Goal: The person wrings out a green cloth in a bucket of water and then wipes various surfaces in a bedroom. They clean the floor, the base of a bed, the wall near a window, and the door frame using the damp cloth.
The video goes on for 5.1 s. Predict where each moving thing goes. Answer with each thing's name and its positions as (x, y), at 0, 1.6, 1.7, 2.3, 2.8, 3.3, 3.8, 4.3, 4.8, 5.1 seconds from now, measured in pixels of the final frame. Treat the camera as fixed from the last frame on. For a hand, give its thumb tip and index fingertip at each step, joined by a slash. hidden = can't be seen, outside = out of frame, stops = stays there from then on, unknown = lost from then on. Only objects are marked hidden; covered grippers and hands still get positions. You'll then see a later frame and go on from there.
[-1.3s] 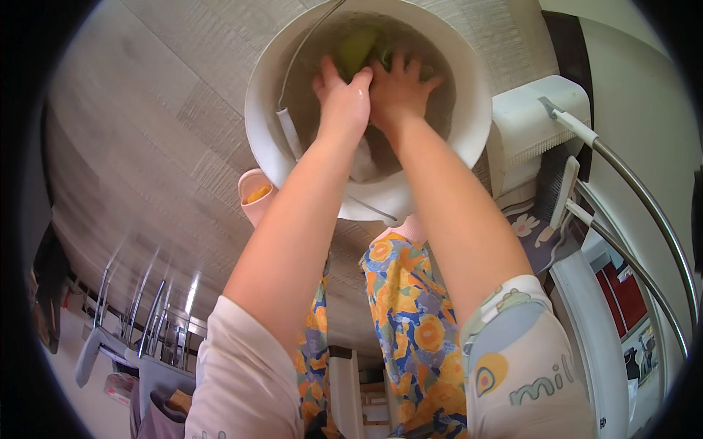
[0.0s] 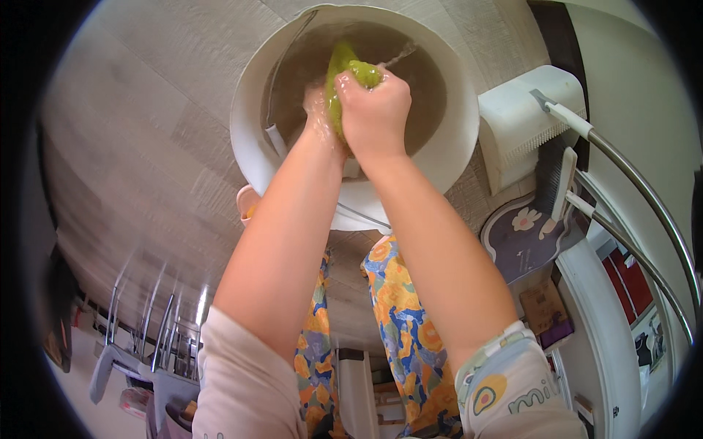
green cloth: (347, 79) (365, 81) (368, 79) (371, 60) (381, 87) (353, 75) (356, 98) (343, 72) (342, 95) (347, 60)
left hand: (339, 71)/(357, 77) (348, 52)/(373, 64) (352, 56)/(373, 68) (373, 61)/(351, 57) (366, 73)/(368, 88) (340, 41)/(348, 51) (329, 68)/(340, 76) (318, 50)/(337, 55) (326, 71)/(331, 78) (315, 93)/(308, 64)
right hand: (343, 79)/(347, 78) (362, 67)/(360, 69) (363, 69)/(361, 72) (374, 65)/(392, 60) (372, 56)/(384, 51) (354, 45)/(354, 53) (354, 53)/(373, 47) (335, 45)/(342, 47) (330, 46)/(346, 47) (361, 56)/(383, 37)

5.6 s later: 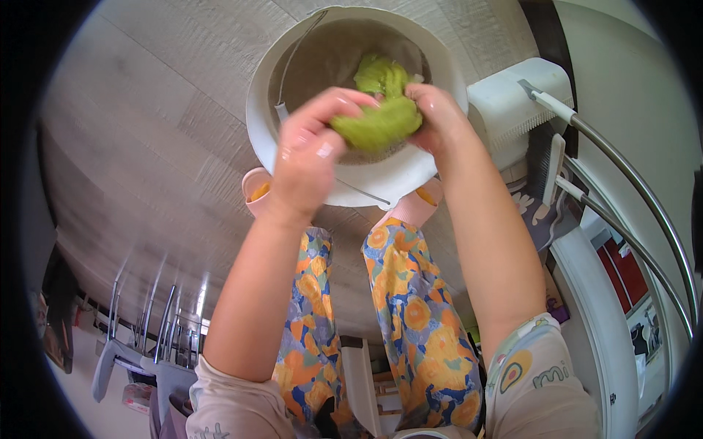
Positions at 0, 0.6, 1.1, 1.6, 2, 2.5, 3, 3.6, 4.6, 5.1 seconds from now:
green cloth: (380, 108) (367, 130) (362, 111) (353, 111) (352, 116) (479, 228) hidden hidden hidden hidden
left hand: (332, 141)/(354, 109) (361, 87)/(385, 90) (383, 62)/(383, 65) (351, 68)/(352, 93) (345, 87)/(345, 98) (399, 217)/(358, 160) unknown
right hand: (401, 83)/(382, 85) (392, 102)/(357, 113) (339, 140)/(336, 136) (336, 137)/(339, 142) (347, 139)/(349, 144) (540, 203)/(522, 183) unknown

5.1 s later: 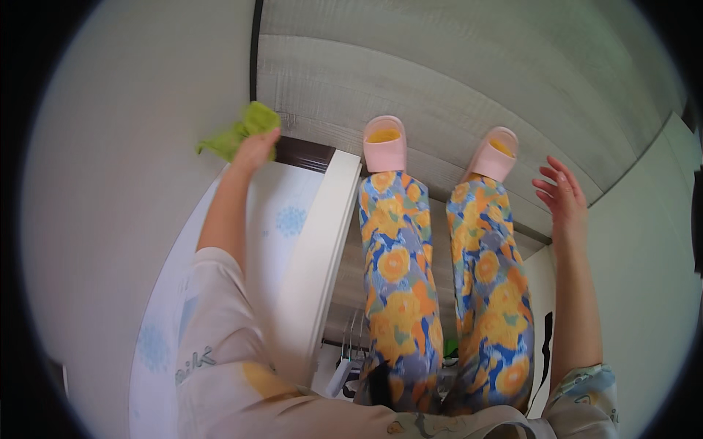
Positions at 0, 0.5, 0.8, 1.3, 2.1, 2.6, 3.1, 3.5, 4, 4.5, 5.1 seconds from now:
green cloth: (242, 132) (262, 139) (302, 149) (319, 154) (277, 145) (246, 106) (243, 120) (245, 80) outside (220, 92) outside
left hand: (275, 134)/(274, 143) (278, 150)/(271, 136) (317, 162)/(305, 144) (327, 172)/(324, 156) (298, 152)/(286, 142) (254, 116)/(253, 108) (233, 120)/(236, 102) (240, 105)/(241, 88) outside (216, 117)/(211, 91) (274, 29)/outside
right hand: (560, 172)/(549, 159) (495, 140)/(487, 133) (505, 129)/(497, 123) (524, 146)/(517, 139) (549, 157)/(543, 148) (551, 163)/(545, 153) (539, 177)/(533, 170) (546, 176)/(541, 168) (563, 162)/(560, 149) (550, 154)/(550, 142) (589, 263)/(595, 255)

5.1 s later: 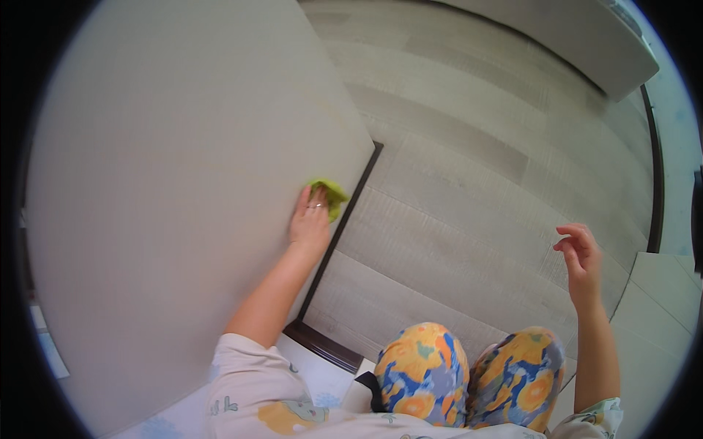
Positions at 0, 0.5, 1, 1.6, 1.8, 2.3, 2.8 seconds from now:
green cloth: (328, 198) (369, 171) (363, 175) (332, 99) (334, 198) (355, 22) outside
left hand: (325, 216)/(325, 193) (366, 193)/(366, 175) (356, 198)/(357, 180) (326, 144)/(333, 119) (328, 213)/(330, 197) (331, 45)/(342, 19) (316, 8)/outside
right hand: (569, 248)/(562, 236) (555, 202)/(548, 195) (521, 214)/(512, 207) (511, 203)/(503, 198) (513, 202)/(505, 196) (494, 200)/(486, 196) (421, 35)/(409, 32)

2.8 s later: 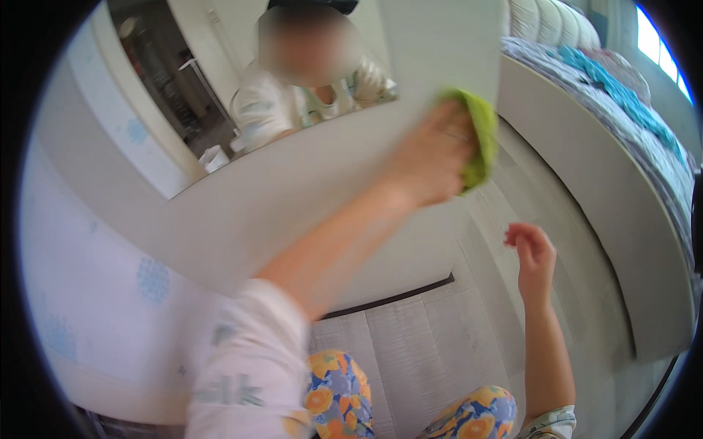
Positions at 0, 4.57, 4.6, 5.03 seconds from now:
green cloth: (475, 138) (390, 299) (380, 302) (522, 373)
left hand: (458, 169)/(475, 138) (396, 309)/(393, 306) (386, 309)/(383, 307) (515, 347)/(527, 358)
right hand: (519, 236)/(513, 228) (601, 350)/(608, 339) (599, 360)/(606, 349) (561, 429)/(562, 422)

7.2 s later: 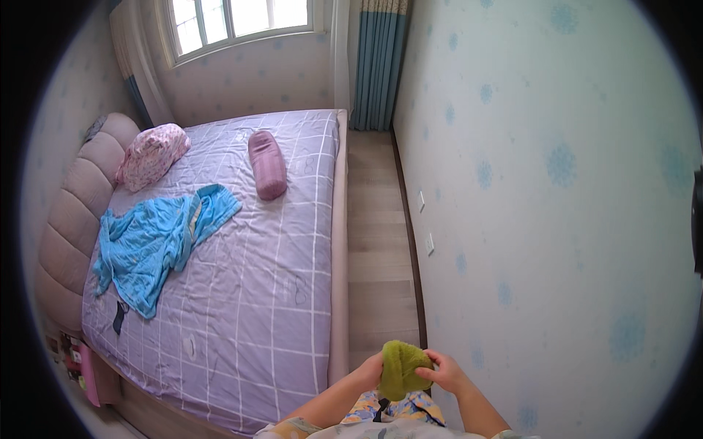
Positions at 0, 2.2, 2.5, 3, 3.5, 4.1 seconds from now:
green cloth: (403, 370) (251, 65) (213, 78) (170, 103) (153, 119) (157, 150)
blue and white curtain: (137, 68) (137, 68) (137, 68) (137, 68) (144, 101) (152, 121)
left hand: (396, 350)/(411, 353) (245, 67)/(242, 73) (208, 78)/(208, 79) (167, 105)/(168, 104) (155, 118)/(153, 117) (156, 149)/(155, 149)
right hand: (417, 368)/(414, 362) (247, 65)/(245, 70) (213, 67)/(211, 69) (161, 94)/(158, 96) (142, 115)/(143, 115) (152, 124)/(148, 123)

